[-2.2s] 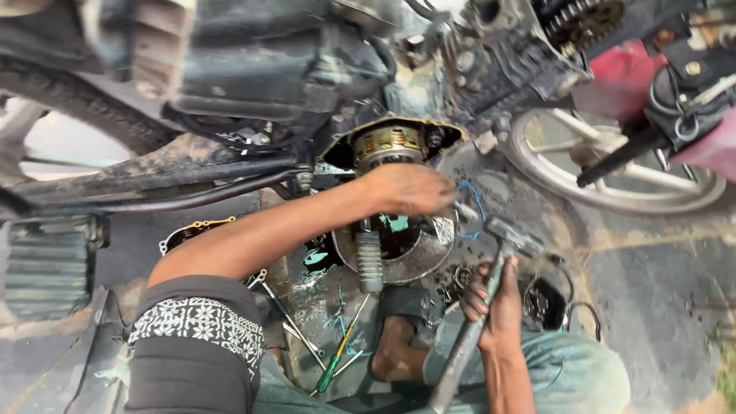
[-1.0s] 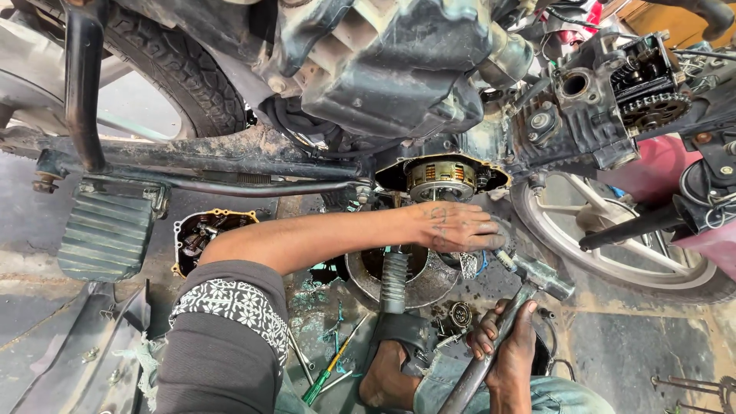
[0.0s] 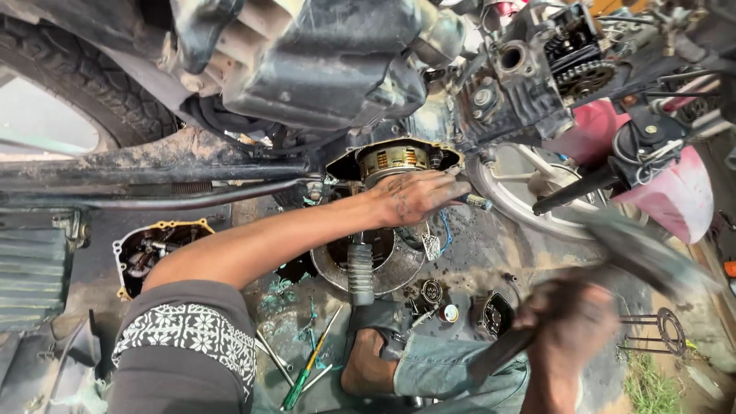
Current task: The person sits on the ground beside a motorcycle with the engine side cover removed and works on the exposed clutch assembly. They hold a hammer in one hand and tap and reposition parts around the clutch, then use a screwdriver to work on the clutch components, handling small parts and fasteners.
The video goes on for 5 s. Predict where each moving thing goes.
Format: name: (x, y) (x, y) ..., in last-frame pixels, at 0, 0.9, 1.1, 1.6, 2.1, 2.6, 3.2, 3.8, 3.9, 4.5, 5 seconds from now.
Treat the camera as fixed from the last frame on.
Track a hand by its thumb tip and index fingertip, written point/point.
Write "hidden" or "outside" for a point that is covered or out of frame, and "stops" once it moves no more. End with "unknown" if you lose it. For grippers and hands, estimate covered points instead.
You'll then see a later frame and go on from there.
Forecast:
metal-handled hammer: (569, 305) (508, 286) (515, 284) (505, 280) (497, 281) (489, 285) (493, 301) (489, 304) (473, 290) (484, 300) (479, 295)
steel chisel punch: (458, 197) (446, 222) (446, 244) (443, 212) (446, 212) (451, 213) (448, 213) (445, 211) (442, 210) (443, 221) (444, 217)
left hand: (447, 201)/(469, 183) (438, 225)/(459, 220) (441, 261)/(459, 260) (438, 215)/(446, 209) (441, 219)/(448, 212) (444, 220)/(452, 210) (425, 211)/(444, 205) (423, 213)/(435, 206) (423, 212)/(433, 206) (438, 239)/(458, 228) (439, 232)/(457, 218)
right hand: (596, 283)/(559, 280) (529, 261)/(494, 275) (540, 261)/(507, 272) (526, 256)/(495, 271) (516, 256)/(486, 272) (514, 268)/(480, 280) (526, 288)/(483, 288) (523, 287)/(489, 284) (502, 275)/(472, 281) (510, 278)/(479, 288) (501, 275)/(472, 287)

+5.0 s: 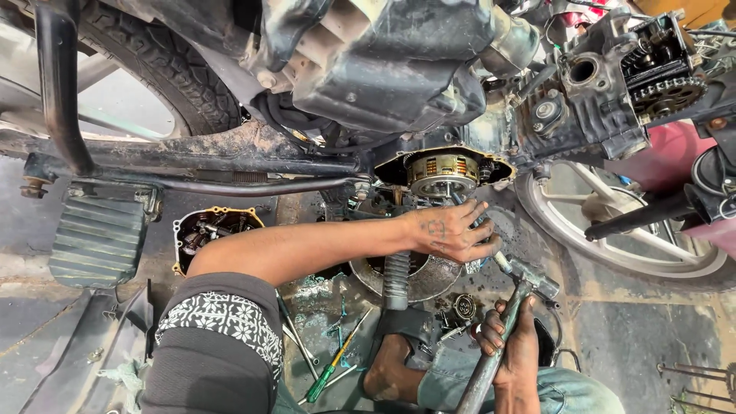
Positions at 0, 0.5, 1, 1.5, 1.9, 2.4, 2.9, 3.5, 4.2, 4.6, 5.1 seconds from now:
metal-handled hammer: (508, 319) (508, 319) (536, 336) (536, 310) (526, 302) (541, 319) (526, 330) (527, 332) (518, 325) stops
steel chisel punch: (481, 232) (488, 229) (496, 227) (496, 217) (487, 210) (472, 234) (461, 221) (456, 223) (460, 215) (468, 216) (472, 216)
left hand: (473, 247)/(495, 235) (478, 237)/(502, 229) (479, 227)/(505, 220) (482, 224)/(506, 211) (483, 219)/(506, 209) (463, 252)/(489, 250) (478, 253)/(478, 233) (473, 251)/(474, 228) (456, 228)/(482, 228) (464, 230)/(492, 225) (470, 228)/(498, 227)
right hand: (536, 301)/(502, 309) (536, 303)/(501, 310) (563, 330)/(525, 324) (542, 309)/(525, 312) (540, 304)/(520, 319) (567, 303)/(529, 313) (547, 306)/(513, 321) (547, 310)/(514, 324) (535, 304)/(505, 318) stops

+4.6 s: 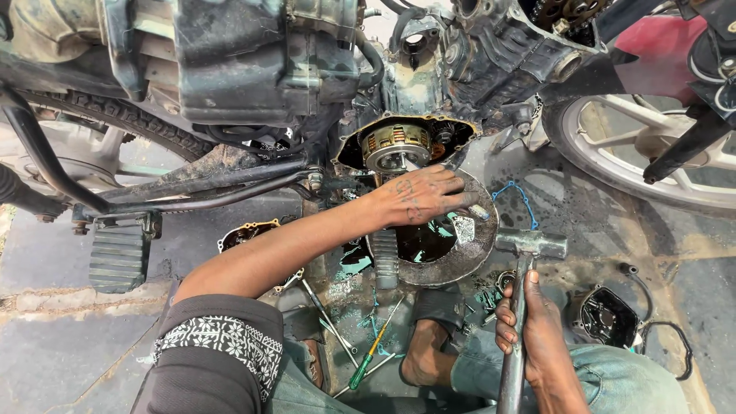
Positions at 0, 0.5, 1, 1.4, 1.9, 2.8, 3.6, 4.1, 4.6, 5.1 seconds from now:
metal-handled hammer: (520, 299) (517, 298) (508, 292) (497, 293) (545, 300) (506, 304) (526, 277) (522, 272) (518, 260) (519, 262)
steel chisel punch: (449, 191) (453, 190) (460, 189) (463, 192) (465, 192) (454, 201) (468, 152) (449, 171) (462, 157) (477, 163)
left hand: (447, 206)/(476, 196) (454, 203)/(482, 196) (472, 216)/(484, 195) (470, 212)/(484, 196) (464, 204)/(484, 193) (454, 209)/(469, 204) (490, 174)/(496, 148) (486, 185)/(465, 169) (503, 154)/(474, 122) (499, 146)/(503, 135)
right hand: (536, 273)/(507, 293) (534, 270)/(504, 291) (522, 268)/(495, 290) (521, 276)/(485, 283) (587, 289)/(535, 286) (552, 279)/(513, 287) (558, 242)/(521, 259) (546, 233)/(514, 253) stops

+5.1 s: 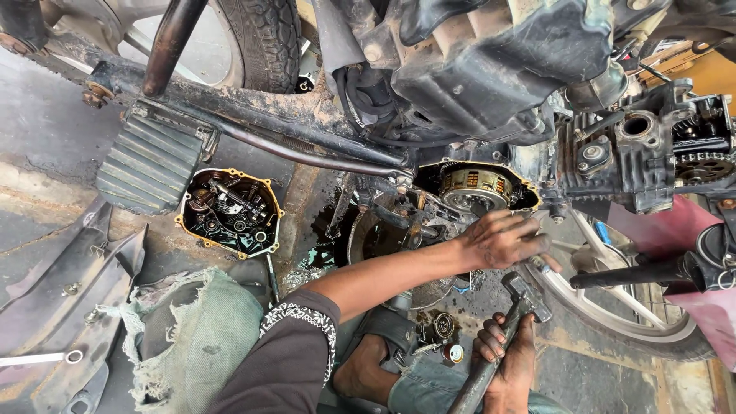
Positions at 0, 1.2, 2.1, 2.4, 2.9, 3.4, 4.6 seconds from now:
metal-handled hammer: (504, 334) (550, 338) (507, 370) (501, 360) (491, 352) (486, 350) (491, 359)
steel chisel punch: (517, 244) (516, 243) (492, 289) (506, 267) (502, 257) (440, 213) (448, 206)
left hand: (540, 240)/(556, 236) (552, 258)/(535, 240) (520, 304)/(508, 287) (546, 299)/(553, 267) (542, 286)/(538, 266) (479, 217)/(455, 209) (460, 211)/(464, 184)
right hand: (533, 315)/(503, 322) (544, 341)/(512, 332) (539, 350)/(500, 349) (531, 348)/(494, 349) (520, 337)/(486, 342) (514, 340)/(478, 342) (512, 347)/(480, 351)

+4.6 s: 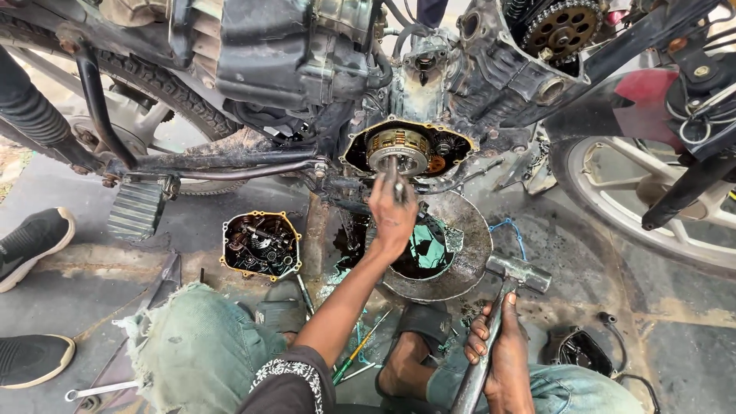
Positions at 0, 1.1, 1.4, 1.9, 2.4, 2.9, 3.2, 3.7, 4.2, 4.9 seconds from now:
metal-handled hammer: (497, 316) (495, 320) (492, 320) (513, 308) (539, 293) (527, 306) (539, 307) (503, 310) (491, 288) (513, 269)
steel chisel punch: (397, 184) (451, 196) (454, 196) (459, 203) (459, 202) (456, 207) (454, 206) (440, 225) (448, 193) (460, 186)
left hand: (411, 184)/(402, 160) (500, 224)/(491, 200) (475, 217)/(495, 208) (465, 211)/(498, 203) (467, 211)/(495, 199) (461, 214)/(489, 203) (456, 216)/(485, 206) (448, 233)/(467, 239) (462, 205)/(481, 190) (462, 195)/(475, 176)
right hand: (515, 299)/(485, 311) (511, 295)/(486, 311) (509, 300)/(485, 314) (535, 301)/(499, 307) (566, 283)/(518, 283) (571, 296)/(534, 288) (570, 297)/(523, 292) (533, 289)/(497, 297) (514, 273)/(482, 286) (518, 251)/(505, 261)

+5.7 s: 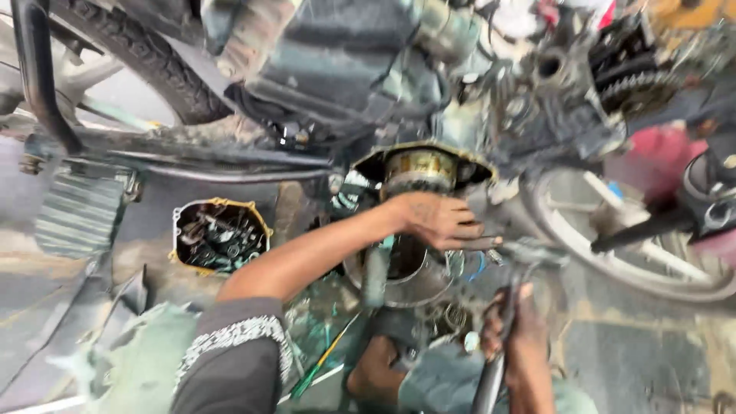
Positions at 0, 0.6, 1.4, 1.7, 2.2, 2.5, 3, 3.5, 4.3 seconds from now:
metal-handled hammer: (508, 305) (526, 301) (608, 364) (533, 317) (536, 314) (518, 304) (523, 311) (553, 386) (479, 318)
steel chisel punch: (462, 230) (477, 225) (481, 224) (483, 229) (467, 228) (471, 228) (474, 228) (469, 237) (454, 249)
left hand: (458, 245)/(492, 242) (467, 234)/(505, 223) (471, 231)/(507, 220) (472, 240)/(510, 228) (460, 237)/(496, 225) (459, 239)/(493, 227) (461, 236)/(494, 224) (457, 240)/(486, 225) (447, 258)/(481, 258)
right hand: (525, 297)/(494, 308) (553, 294)/(514, 300) (617, 339)/(603, 334) (562, 307)/(521, 312) (569, 308)/(525, 310) (543, 300)/(502, 302) (540, 305)/(503, 308) (504, 356)/(491, 354) (501, 314)/(469, 303)

